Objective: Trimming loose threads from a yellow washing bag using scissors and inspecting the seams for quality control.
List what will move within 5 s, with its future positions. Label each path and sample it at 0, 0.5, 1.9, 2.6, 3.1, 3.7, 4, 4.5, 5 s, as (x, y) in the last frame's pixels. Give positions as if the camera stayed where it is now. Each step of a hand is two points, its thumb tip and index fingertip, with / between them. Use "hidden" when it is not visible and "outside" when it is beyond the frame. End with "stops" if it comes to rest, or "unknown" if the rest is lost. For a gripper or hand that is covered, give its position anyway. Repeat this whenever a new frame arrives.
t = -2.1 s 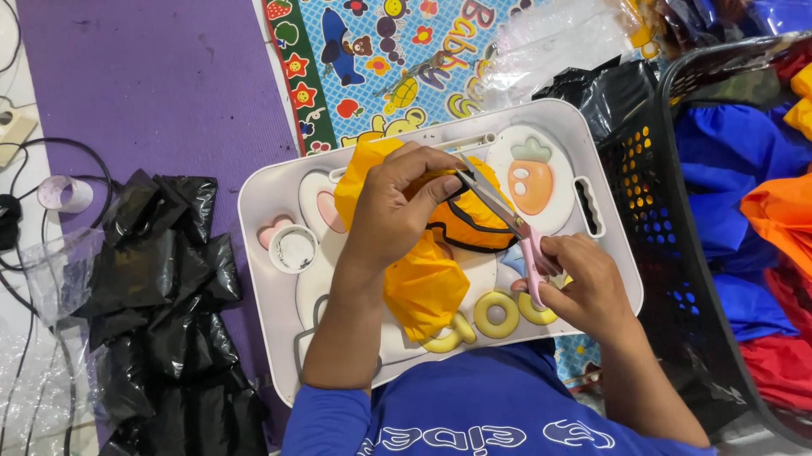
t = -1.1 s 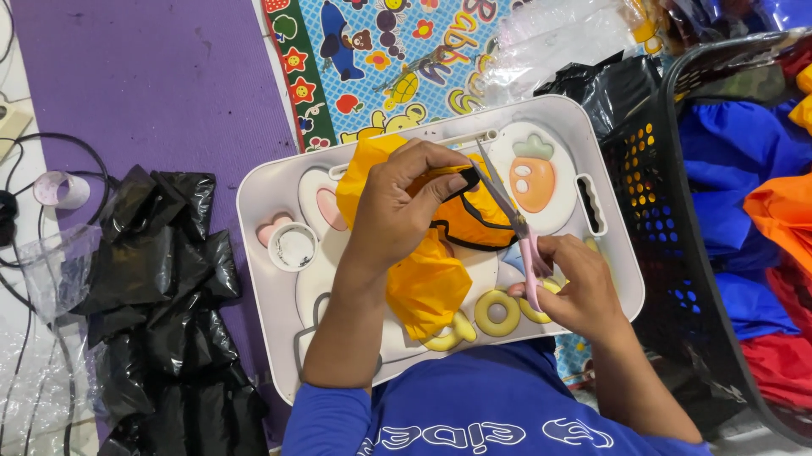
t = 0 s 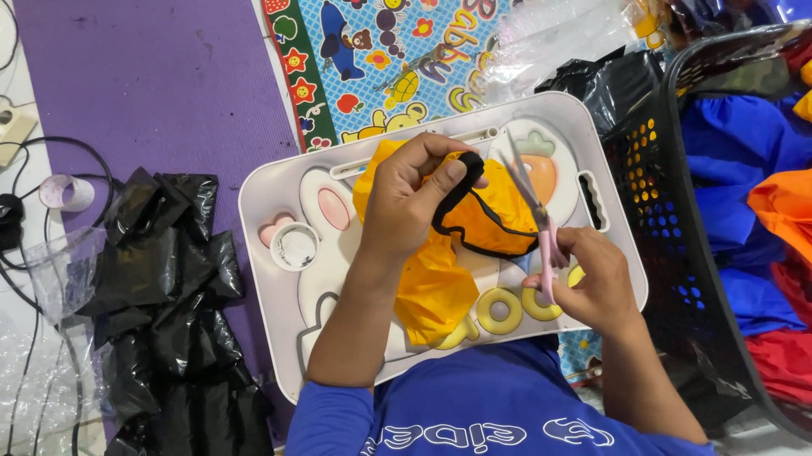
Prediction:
yellow fabric bag with black trim: (447, 241) (460, 257) (457, 271) (456, 273) (456, 275) (455, 273) (446, 263) (442, 264) (445, 273)
right hand: (523, 276)/(546, 246) (534, 268)/(538, 247) (546, 268)/(545, 246) (546, 260)/(546, 246) (545, 265)/(550, 248) (542, 256)/(553, 247) (529, 269)/(548, 247) (525, 264)/(542, 248) (538, 256)/(545, 247)

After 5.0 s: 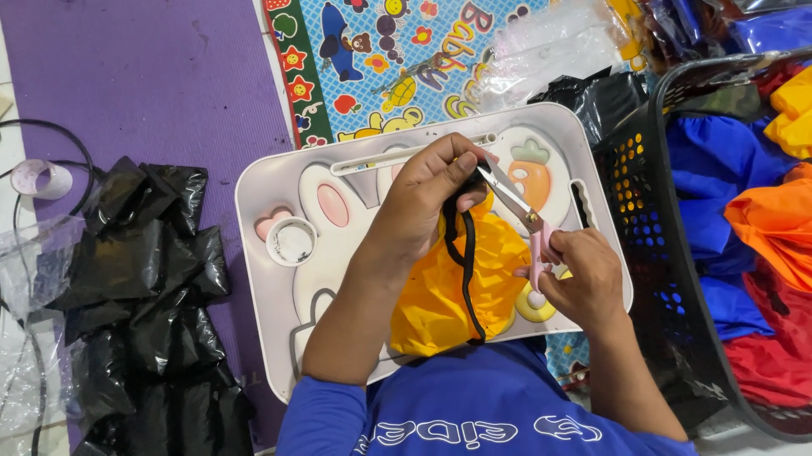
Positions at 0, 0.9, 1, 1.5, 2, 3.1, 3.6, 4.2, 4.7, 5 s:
yellow fabric bag with black trim: (458, 266) (428, 229) (428, 232) (427, 232) (428, 230) (423, 238) (423, 239) (426, 236) (425, 235) (414, 238)
pink-handled scissors: (533, 220) (554, 216) (553, 218) (553, 217) (576, 204) (573, 213) (579, 215) (580, 211) (571, 219) (568, 218)
left hand: (473, 154)/(490, 159) (438, 152)/(445, 134) (439, 152)/(452, 126) (441, 155)/(456, 136) (453, 163)/(444, 143) (466, 172)/(462, 177) (467, 179)/(463, 182) (432, 156)/(451, 142) (444, 171)/(455, 149) (438, 170)/(454, 153)
right hand: (537, 257)/(544, 248) (574, 267)/(579, 248) (575, 267)/(577, 250) (577, 261)/(587, 266) (587, 250)/(594, 244) (595, 258)/(608, 245) (621, 259)/(621, 253) (588, 263)/(599, 250) (585, 271)/(593, 257) (582, 273)/(596, 253)

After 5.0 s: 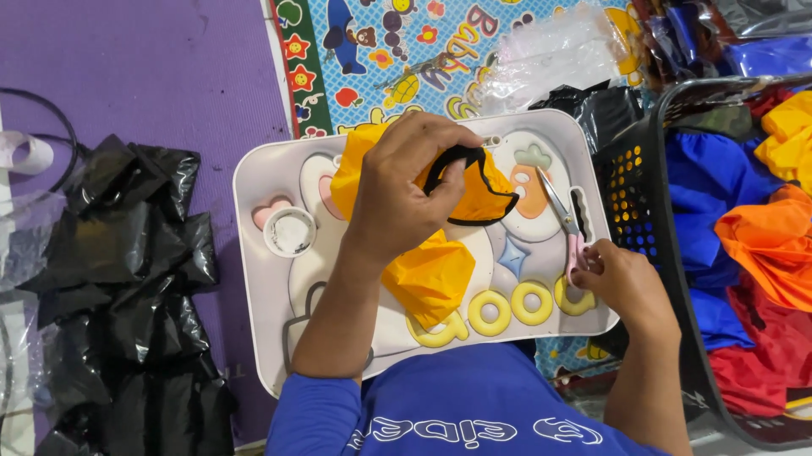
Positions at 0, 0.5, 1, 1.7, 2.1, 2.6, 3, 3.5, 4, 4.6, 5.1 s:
yellow fabric bag with black trim: (431, 228) (433, 218) (466, 204) (471, 208) (470, 210) (469, 211) (471, 208) (470, 207) (470, 204) (466, 213) (469, 240)
pink-handled scissors: (567, 222) (585, 229) (622, 245) (622, 245) (622, 245) (622, 245) (622, 245) (622, 245) (622, 245) (622, 245) (570, 226)
left hand: (459, 160)/(479, 143) (468, 163)/(465, 139) (485, 140)/(484, 130) (494, 151)/(476, 125) (492, 149)/(478, 135) (487, 154)/(478, 142) (480, 152)/(476, 143) (482, 153)/(479, 141) (489, 148)/(486, 138) (483, 157)/(469, 154) (484, 162)/(471, 157)
right hand: (578, 277)/(592, 258) (502, 158)/(520, 135) (503, 143)/(515, 142) (507, 137)/(507, 130) (495, 141)/(497, 135) (497, 139)/(496, 144) (489, 141)/(491, 146) (506, 133)/(507, 131) (507, 134)/(498, 139) (617, 188)/(618, 186) (576, 283)/(592, 266)

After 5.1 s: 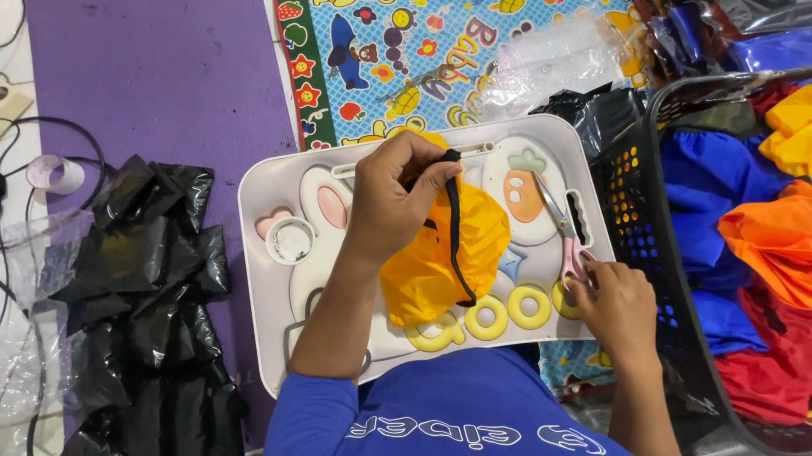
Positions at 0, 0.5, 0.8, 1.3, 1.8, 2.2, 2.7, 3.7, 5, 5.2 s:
yellow fabric bag with black trim: (444, 241) (426, 251) (430, 256) (428, 258) (421, 262) (413, 256) (406, 229) (406, 235) (394, 224) (394, 222)
pink-handled scissors: (565, 228) (582, 233) (573, 249) (523, 227) (516, 225) (564, 220) (526, 223) (528, 218) (486, 213) (482, 212)
left hand: (455, 166)/(444, 162) (448, 166)/(443, 159) (456, 178)/(453, 167) (460, 182)/(458, 170) (460, 188)/(459, 175) (459, 178)/(443, 167) (456, 174)/(440, 160) (450, 166)/(438, 153) (429, 148)/(422, 133) (431, 150)/(422, 136)
right hand: (574, 285)/(590, 268) (579, 289)/(578, 268) (563, 333)/(552, 291) (522, 287)/(541, 248) (523, 281)/(535, 249) (542, 288)/(587, 249) (560, 270)/(559, 251) (551, 268)/(559, 242) (515, 263)/(528, 240) (506, 262)/(523, 241)

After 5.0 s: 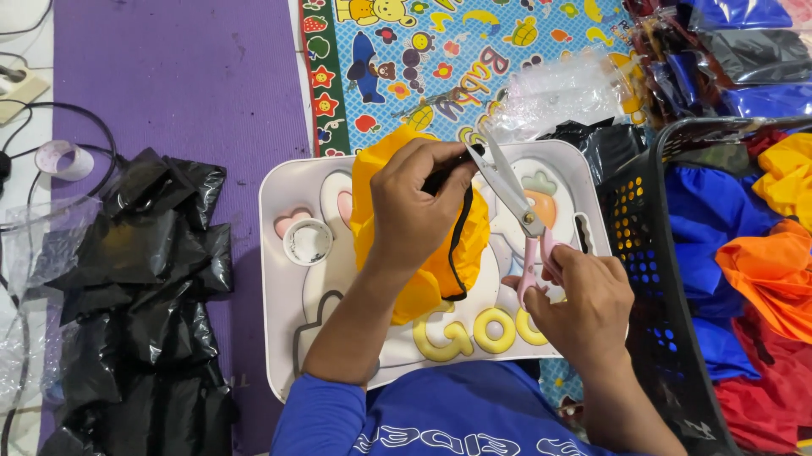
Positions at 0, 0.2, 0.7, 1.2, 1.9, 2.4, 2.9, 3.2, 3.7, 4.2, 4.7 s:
yellow fabric bag with black trim: (429, 231) (429, 228) (432, 229) (431, 226) (420, 222) (425, 227) (429, 225) (436, 219) (454, 202) (475, 192) (475, 187)
pink-handled scissors: (532, 223) (527, 222) (540, 224) (525, 219) (558, 238) (558, 241) (607, 263) stops
left hand: (469, 162)/(464, 148) (470, 163)/(464, 150) (477, 166)/(469, 150) (483, 169)/(473, 161) (466, 166)/(467, 142) (466, 172)/(448, 151) (480, 181)/(462, 158) (457, 166)/(465, 150) (472, 162)/(474, 163) (455, 159)/(463, 171) (452, 151)/(467, 141)
right hand: (532, 278)/(548, 256) (523, 276)/(543, 258) (520, 277)/(548, 253) (511, 270)/(537, 251) (571, 279)/(578, 262) (582, 282)/(585, 270) (513, 217)/(529, 194) (472, 159)/(478, 153) (500, 147)/(502, 164) (508, 158)/(519, 169) (510, 151)/(506, 149)

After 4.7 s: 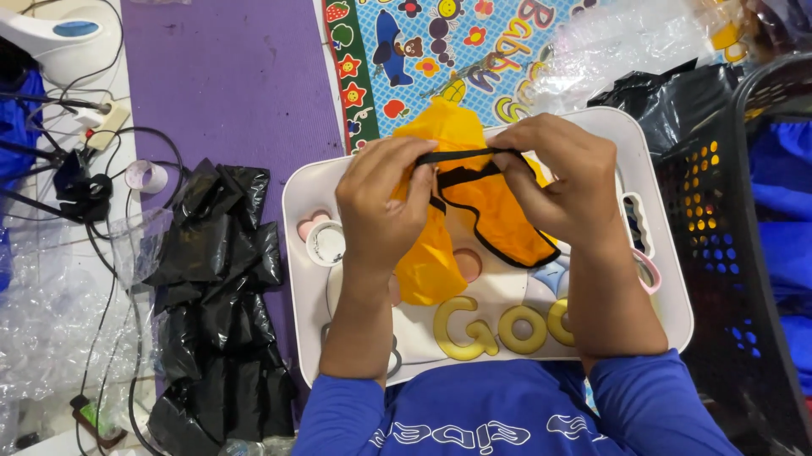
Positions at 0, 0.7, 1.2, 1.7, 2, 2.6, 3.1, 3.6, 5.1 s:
yellow fabric bag with black trim: (457, 193) (453, 213) (433, 177) (432, 168) (439, 176) (439, 166) (439, 164) (436, 166) (428, 172)
left hand: (425, 155)/(438, 144) (432, 161)/(435, 181) (379, 166)/(376, 161) (365, 168)/(356, 155) (462, 170)/(467, 209) (423, 140)/(418, 139) (411, 148)/(402, 140) (412, 151)/(402, 133) (411, 141)/(408, 129)
right hand: (500, 146)/(492, 145) (480, 167)/(477, 158) (484, 141)/(497, 140) (485, 155)/(502, 140) (480, 146)/(485, 134) (485, 165)/(492, 138) (498, 155)/(507, 144) (483, 162)/(495, 156) (497, 142)/(486, 152)

